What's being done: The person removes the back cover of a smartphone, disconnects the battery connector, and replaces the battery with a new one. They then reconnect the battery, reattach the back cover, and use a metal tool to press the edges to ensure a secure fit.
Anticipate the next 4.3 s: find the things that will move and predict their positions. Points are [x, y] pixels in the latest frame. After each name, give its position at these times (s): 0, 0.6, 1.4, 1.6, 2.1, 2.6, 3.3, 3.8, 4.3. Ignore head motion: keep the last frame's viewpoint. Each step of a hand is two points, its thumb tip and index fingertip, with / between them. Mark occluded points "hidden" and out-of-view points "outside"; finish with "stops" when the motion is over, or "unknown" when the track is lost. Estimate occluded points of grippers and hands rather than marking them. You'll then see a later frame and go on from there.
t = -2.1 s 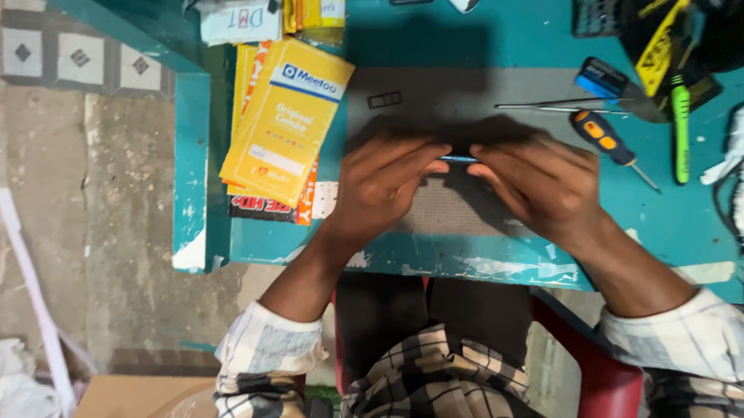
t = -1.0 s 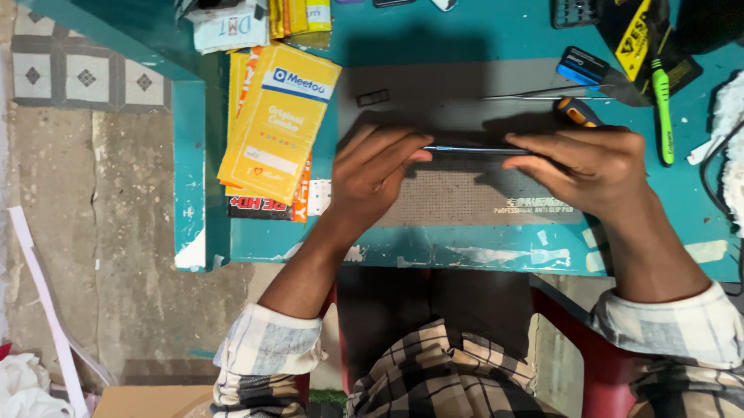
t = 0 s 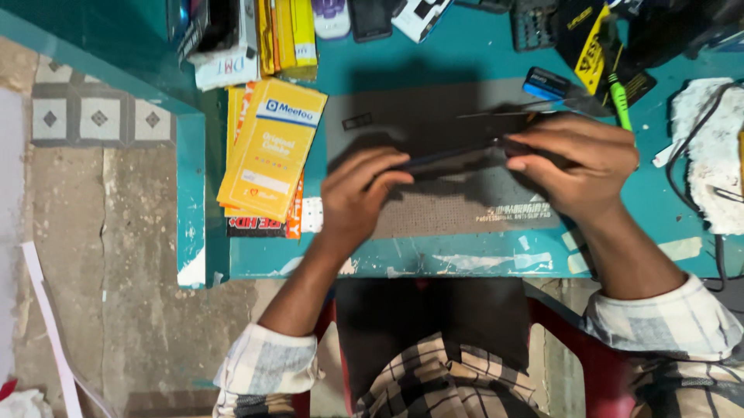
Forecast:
dark blue smartphone: [456, 156] [476, 215] [468, 222] [440, 209] [432, 185] [431, 182] [428, 182] [458, 177] [467, 173]
left hand: [407, 176]/[401, 154] [462, 224]/[453, 201] [468, 233]/[455, 215] [430, 217]/[412, 201] [400, 198]/[393, 181] [411, 198]/[403, 181] [416, 189]/[410, 183] [456, 185]/[447, 171] [470, 177]/[463, 168]
right hand: [505, 160]/[519, 135] [493, 234]/[494, 194] [478, 228]/[489, 199] [456, 209]/[452, 176] [451, 191]/[448, 174] [445, 187]/[445, 170] [446, 185]/[454, 178] [472, 181]/[479, 161] [486, 176]/[495, 158]

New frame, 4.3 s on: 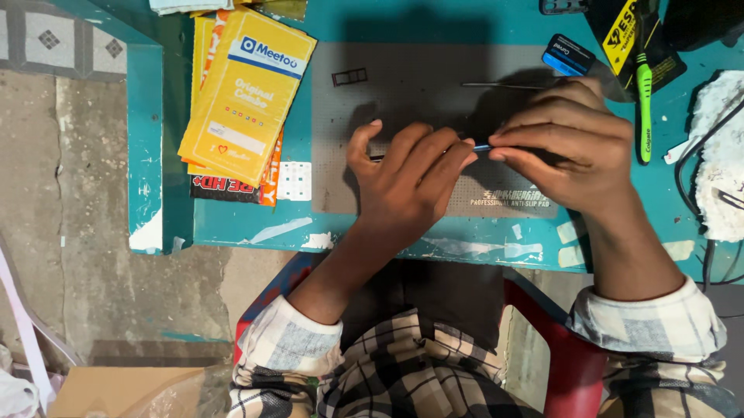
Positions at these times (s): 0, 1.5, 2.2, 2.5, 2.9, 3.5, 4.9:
dark blue smartphone: [467, 150] [465, 142] [462, 149] [461, 148] [458, 146] [436, 190] [411, 188]
left hand: [471, 156]/[464, 144] [485, 147]/[487, 131] [464, 160]/[452, 140] [462, 161]/[451, 138] [453, 152]/[447, 140] [430, 215]/[417, 194] [399, 199]/[387, 174]
right hand: [488, 155]/[501, 137] [509, 147]/[521, 124] [507, 154]/[516, 133] [525, 150]/[532, 127] [521, 148]/[532, 126] [441, 201]/[457, 176] [424, 197]/[437, 165]

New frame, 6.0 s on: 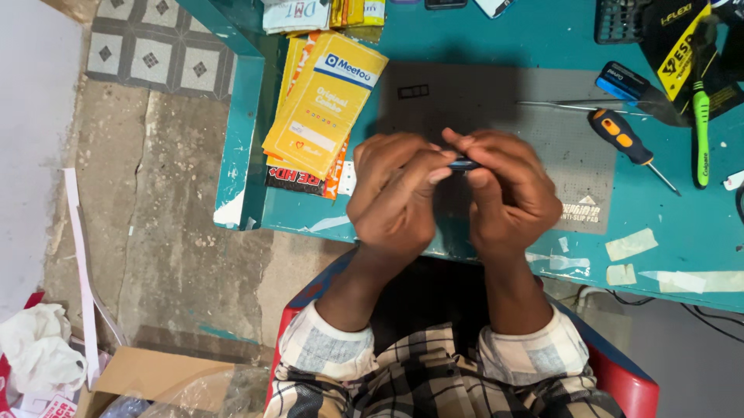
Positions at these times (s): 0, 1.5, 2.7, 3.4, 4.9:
dark blue smartphone: [460, 165] [416, 185] [426, 175] [457, 165] [464, 166]
left hand: [442, 160]/[440, 155] [400, 194]/[396, 174] [404, 186]/[402, 171] [401, 182]/[393, 153] [464, 173]/[463, 158]
right hand: [473, 168]/[469, 150] [427, 188]/[431, 180] [447, 182]/[453, 172] [515, 165]/[530, 144] [515, 171]/[525, 147]

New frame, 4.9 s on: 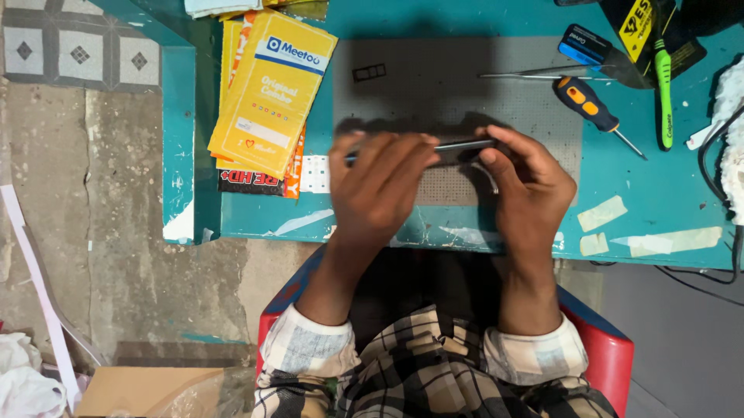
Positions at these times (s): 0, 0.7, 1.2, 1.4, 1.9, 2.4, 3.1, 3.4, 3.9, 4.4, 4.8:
dark blue smartphone: [430, 150] [418, 169] [450, 189] [455, 195] [425, 182] [428, 164] [454, 158] [429, 153] [418, 165] [411, 177] [414, 180]
left hand: [431, 158]/[428, 143] [361, 161]/[356, 145] [412, 185]/[409, 164] [438, 208]/[434, 181] [378, 177]/[382, 165] [385, 171]/[388, 148] [381, 161]/[388, 145] [375, 156]/[369, 130] [363, 151]/[360, 115] [407, 188]/[337, 107] [418, 197]/[331, 114]
right hand: [483, 149]/[492, 124] [488, 182]/[522, 150] [474, 198]/[513, 159] [456, 203]/[481, 171] [461, 175]/[469, 165] [473, 154]/[476, 145] [515, 167]/[517, 139] [483, 167]/[489, 136] [471, 191]/[470, 165] [468, 208]/[458, 178] [475, 210]/[459, 181]

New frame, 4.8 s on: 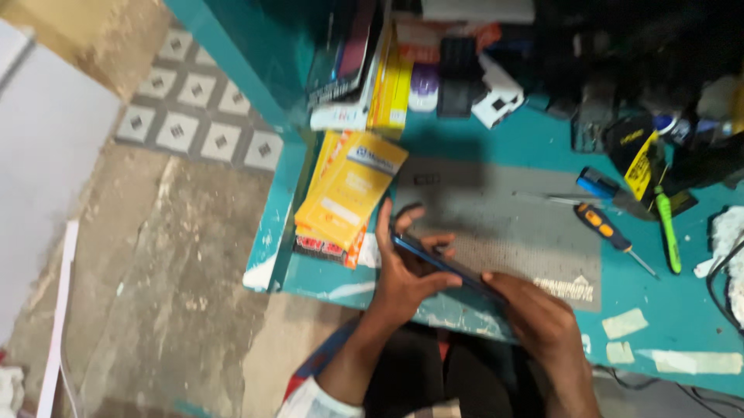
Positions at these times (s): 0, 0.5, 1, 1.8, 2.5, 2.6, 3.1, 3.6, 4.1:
dark blue smartphone: [453, 268] [452, 266] [438, 239] [460, 247] [463, 243] [463, 242] [466, 244] stops
long metal tweezers: [575, 200] [575, 200] [575, 200] [560, 195] [628, 182] [641, 179] [606, 300] [603, 306] [602, 309]
black and orange screwdriver: [606, 229] [606, 229] [606, 229] [588, 217] [574, 208] [578, 214] [569, 236] stops
left hand: [456, 283]/[390, 204] [461, 282]/[389, 202] [454, 293]/[432, 245] [422, 257]/[441, 243] [431, 255]/[445, 240] [429, 256]/[445, 241] [430, 259]/[447, 244] [436, 265]/[451, 250] [437, 266]/[453, 251]
right hand: [505, 303]/[493, 274] [498, 296]/[491, 271] [455, 313]/[469, 287] [577, 202]/[570, 192] [627, 183]/[630, 181] [652, 193]/[645, 187] [566, 278]/[606, 284] [559, 280]/[601, 289] [553, 282]/[596, 295]

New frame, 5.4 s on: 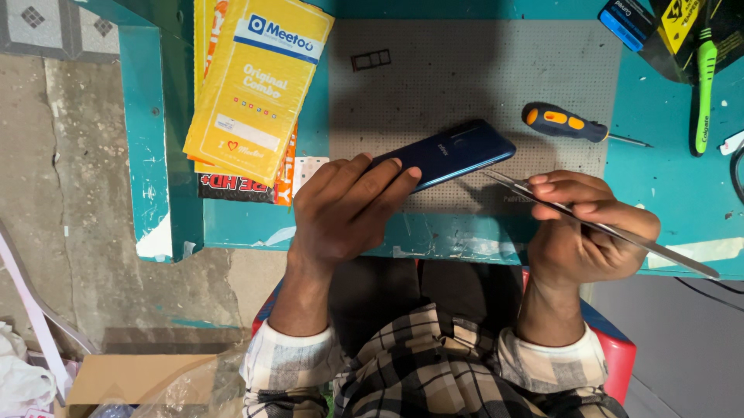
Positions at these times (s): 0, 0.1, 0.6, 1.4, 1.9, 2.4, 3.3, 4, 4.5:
long metal tweezers: [602, 225] [601, 224] [599, 220] [595, 214] [614, 197] [614, 181] [606, 208] stops
right hand: [544, 190]/[595, 209] [543, 190]/[593, 207] [541, 183]/[590, 202] [560, 176]/[582, 192] [564, 182]/[593, 187] [552, 165]/[613, 162] [543, 183]/[601, 201] stops

